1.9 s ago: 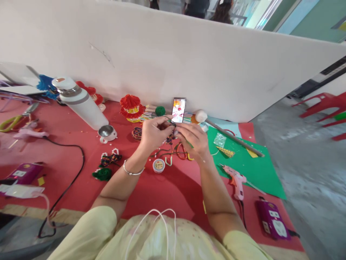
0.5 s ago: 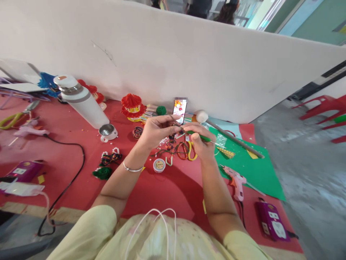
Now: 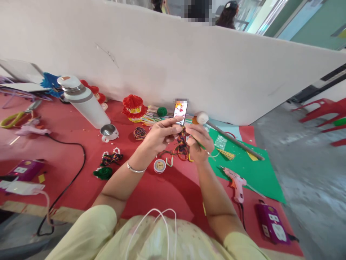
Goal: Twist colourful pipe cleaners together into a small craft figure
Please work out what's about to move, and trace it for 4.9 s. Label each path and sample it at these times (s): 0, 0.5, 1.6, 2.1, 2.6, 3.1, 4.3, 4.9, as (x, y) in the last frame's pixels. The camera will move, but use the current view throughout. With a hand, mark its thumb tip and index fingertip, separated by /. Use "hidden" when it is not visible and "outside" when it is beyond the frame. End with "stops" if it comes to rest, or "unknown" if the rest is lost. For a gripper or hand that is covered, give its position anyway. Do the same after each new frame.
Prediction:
green-handled crochet hook: (201, 146) (206, 141) (206, 140) (207, 143) (201, 141) (206, 140) (202, 142) (207, 138)
dark multicoloured beaded craft strand: (182, 142) (173, 142) (175, 141) (174, 143) (183, 142) (176, 142) (179, 139) (174, 142)
left hand: (183, 129)/(183, 120) (179, 132)/(180, 124) (181, 131)/(180, 124) (179, 133)/(181, 124) (181, 131)/(183, 122) (178, 131)/(180, 121) (182, 129)/(182, 121) (178, 135)/(183, 134)
right hand: (187, 143)/(185, 131) (194, 144)/(188, 135) (193, 143)/(191, 132) (191, 145)/(188, 134) (190, 139)/(186, 130) (192, 143)/(190, 133) (187, 136)/(186, 129) (193, 138)/(188, 138)

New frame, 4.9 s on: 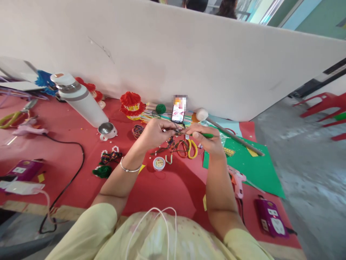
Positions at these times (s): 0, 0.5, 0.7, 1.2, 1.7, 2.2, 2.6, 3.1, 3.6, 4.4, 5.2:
green-handled crochet hook: (206, 135) (187, 144) (195, 141) (199, 137) (198, 138) (192, 138) (191, 139) (199, 141) (208, 142) (200, 141) (200, 144)
dark multicoloured beaded craft strand: (173, 139) (171, 135) (173, 135) (178, 132) (177, 135) (173, 135) (172, 135) (174, 135) (172, 136) (177, 139) (179, 139)
left hand: (177, 133)/(182, 131) (172, 124)/(176, 124) (175, 124)/(178, 122) (171, 124)/(174, 98) (178, 127)/(162, 93) (174, 124)/(168, 96) (177, 124)/(165, 93) (176, 127)/(178, 104) (175, 132)/(177, 107) (181, 127)/(172, 98) (181, 128)/(175, 101)
right hand: (192, 135)/(187, 135) (176, 139)/(172, 133) (181, 134)/(178, 130) (186, 130)/(182, 126) (184, 131)/(180, 128) (180, 134)/(176, 128) (179, 134)/(175, 128) (180, 141)/(178, 134) (191, 138)/(186, 139) (187, 135)/(183, 129) (184, 141)/(183, 131)

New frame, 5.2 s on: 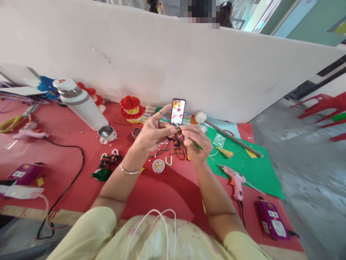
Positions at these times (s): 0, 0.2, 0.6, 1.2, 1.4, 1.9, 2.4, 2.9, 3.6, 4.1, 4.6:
green-handled crochet hook: (197, 145) (198, 143) (194, 150) (204, 143) (206, 144) (208, 144) (196, 146) (209, 143) (209, 144) (201, 140) (197, 141)
dark multicoloured beaded craft strand: (177, 141) (174, 144) (178, 139) (172, 143) (169, 144) (171, 147) (179, 142) (174, 144) stops
left hand: (179, 131)/(172, 105) (178, 131)/(172, 104) (182, 130)/(177, 109) (175, 135)/(176, 112) (175, 136)/(177, 114) (176, 137)/(179, 116) (181, 133)/(181, 113) (176, 135)/(180, 117) (174, 133)/(175, 125) (180, 133)/(179, 130) (180, 133)/(179, 130)
right hand: (182, 143)/(181, 133) (187, 142)/(183, 132) (178, 143)/(180, 134) (191, 143)/(184, 138) (192, 145)/(185, 140) (195, 144)/(187, 141) (184, 144)/(180, 133) (195, 145)/(187, 137) (193, 143)/(187, 137) (189, 132)/(183, 133) (183, 134)/(180, 132)

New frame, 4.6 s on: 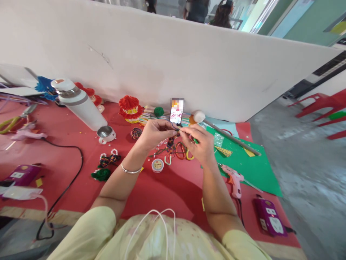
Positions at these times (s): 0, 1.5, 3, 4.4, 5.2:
green-handled crochet hook: (195, 140) (205, 138) (203, 137) (204, 137) (207, 138)
right hand: (181, 133)/(178, 131) (213, 133)/(195, 136) (183, 133)/(189, 130) (184, 133)/(190, 133) (226, 137)/(200, 132)

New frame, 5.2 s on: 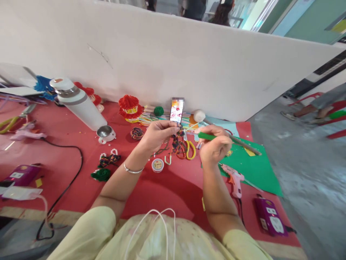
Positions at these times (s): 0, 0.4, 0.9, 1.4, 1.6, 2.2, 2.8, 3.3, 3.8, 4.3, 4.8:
green-handled crochet hook: (208, 137) (204, 137) (204, 138) (198, 148) (194, 148) (194, 141) (195, 140) (192, 134) (192, 137) (189, 145) (198, 138)
dark multicoloured beaded craft strand: (178, 140) (176, 141) (176, 140) (175, 138) (176, 136) (177, 134) (179, 136) (176, 137) (175, 140) (170, 143) (177, 137)
left hand: (183, 129)/(178, 130) (182, 129)/(178, 130) (182, 129)/(177, 128) (180, 125)/(176, 125) (180, 125)/(178, 120) (183, 132)/(178, 107) (178, 129)/(178, 113) (178, 129)/(175, 106) (178, 130)/(177, 108) (181, 131)/(180, 111) (179, 130)/(176, 107)
right hand: (228, 136)/(201, 131) (213, 136)/(195, 134) (212, 136)/(195, 133) (182, 137)/(179, 132) (180, 136)/(177, 128) (180, 132)/(178, 124) (184, 130)/(181, 135) (188, 128)/(182, 137) (180, 134)/(180, 128) (177, 142)/(178, 138) (188, 128)/(183, 124)

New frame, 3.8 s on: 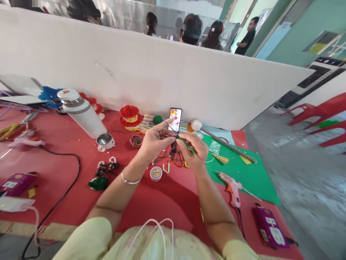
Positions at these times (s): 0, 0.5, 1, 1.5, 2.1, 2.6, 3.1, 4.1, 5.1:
green-handled crochet hook: (189, 145) (187, 153) (195, 146) (195, 145) (196, 144) (197, 144) (196, 140) (201, 146) (203, 147)
left hand: (176, 139)/(175, 118) (179, 139)/(178, 121) (177, 138)/(174, 117) (176, 134)/(174, 119) (177, 138)/(175, 119) (176, 137)/(175, 124) (176, 140)/(176, 123) (172, 142)/(175, 138) (173, 146)/(176, 141)
right hand: (178, 142)/(178, 136) (175, 150)/(176, 146) (185, 137)/(180, 133) (185, 137)/(181, 137) (187, 136)/(182, 136) (188, 139)/(183, 133) (190, 135)/(181, 135) (187, 141)/(182, 143) (188, 142)/(183, 146)

